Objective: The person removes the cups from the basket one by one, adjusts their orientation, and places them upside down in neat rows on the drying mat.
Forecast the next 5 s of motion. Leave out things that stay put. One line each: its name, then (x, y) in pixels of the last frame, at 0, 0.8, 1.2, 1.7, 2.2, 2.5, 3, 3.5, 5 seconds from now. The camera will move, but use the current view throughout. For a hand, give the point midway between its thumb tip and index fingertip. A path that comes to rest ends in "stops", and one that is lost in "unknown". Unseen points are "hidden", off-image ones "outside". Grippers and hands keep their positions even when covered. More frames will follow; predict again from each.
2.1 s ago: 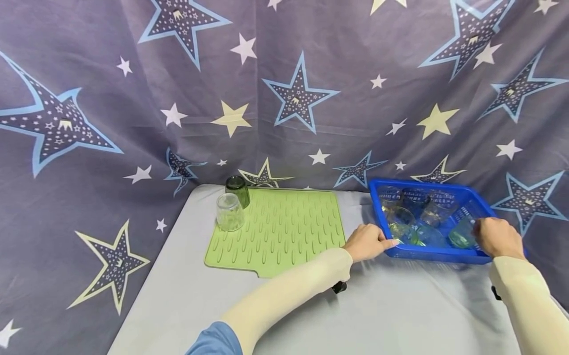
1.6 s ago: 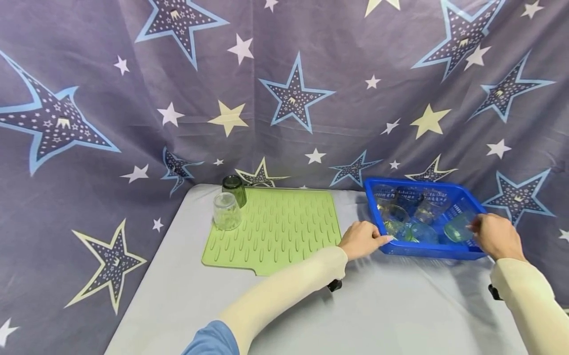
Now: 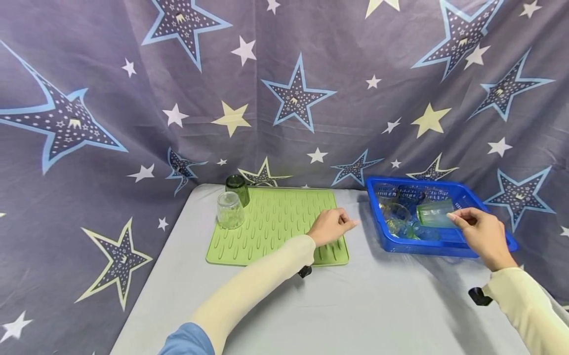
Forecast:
light green glass cup: (436, 215) (400, 220) (389, 220) (373, 215) (344, 209) (321, 206) (294, 206) (271, 212) (226, 234)
left hand: (346, 223) (364, 219) (369, 220) (354, 210) (328, 204) (309, 200) (283, 199) (261, 205) (220, 222)
right hand: (441, 215) (406, 220) (394, 222) (388, 231) (388, 239) stops

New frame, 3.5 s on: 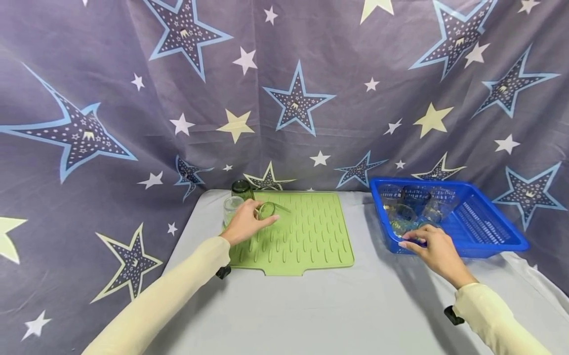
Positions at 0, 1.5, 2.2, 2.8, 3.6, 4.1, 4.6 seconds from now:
light green glass cup: (272, 214) (229, 236) stops
left hand: (265, 208) (226, 225) (225, 228) (225, 225) (253, 216) (291, 223) (332, 233)
right hand: (392, 240) (391, 241) (392, 241) (392, 241) (389, 234) (397, 232) (406, 226)

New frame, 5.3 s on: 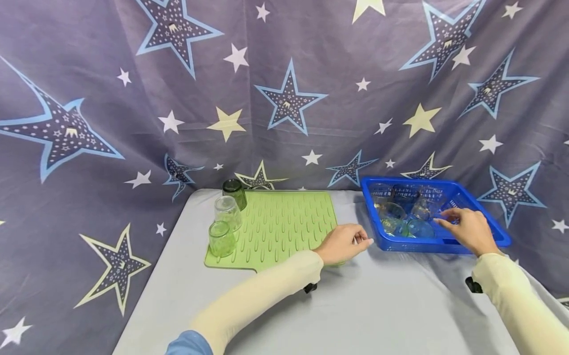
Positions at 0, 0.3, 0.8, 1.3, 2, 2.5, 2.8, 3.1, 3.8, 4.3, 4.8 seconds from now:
light green glass cup: (417, 230) (417, 230) (417, 230) (417, 230) (432, 231) (440, 229) (445, 228) (452, 224) (432, 217) (411, 222) (395, 223)
left hand: (362, 241) (371, 241) (376, 239) (377, 239) (376, 238) (376, 238) (376, 238) (373, 235) (367, 228) (371, 226) (374, 227)
right hand: (428, 218) (439, 221) (443, 228) (431, 227) (439, 233) unknown

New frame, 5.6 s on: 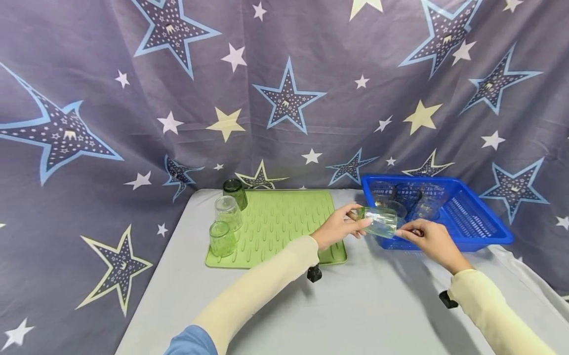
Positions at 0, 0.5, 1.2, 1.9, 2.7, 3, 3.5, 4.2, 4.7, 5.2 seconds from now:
light green glass cup: (378, 221) (342, 211) (293, 206) (266, 200) (257, 199) stops
left hand: (358, 211) (330, 203) (286, 198) (261, 191) (253, 186) (256, 186) stops

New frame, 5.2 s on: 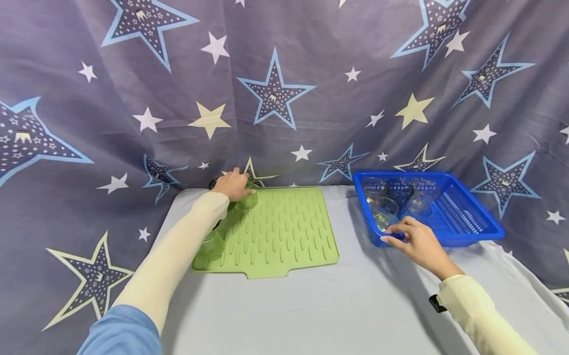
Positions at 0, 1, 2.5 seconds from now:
left hand: (247, 183) (306, 215) (368, 235)
right hand: (375, 236) (378, 228) (385, 224)

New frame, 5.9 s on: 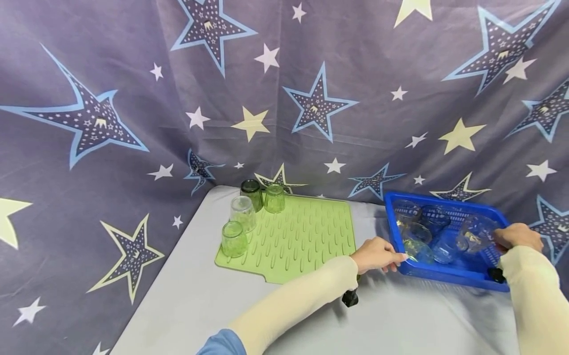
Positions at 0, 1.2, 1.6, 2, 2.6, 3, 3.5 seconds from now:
pale amber glass cup: hidden (471, 222) (450, 219) (426, 220) (396, 227) (390, 230) (380, 234)
left hand: (394, 260) (367, 246) (361, 241) (360, 238) (369, 229) (366, 225) (358, 222)

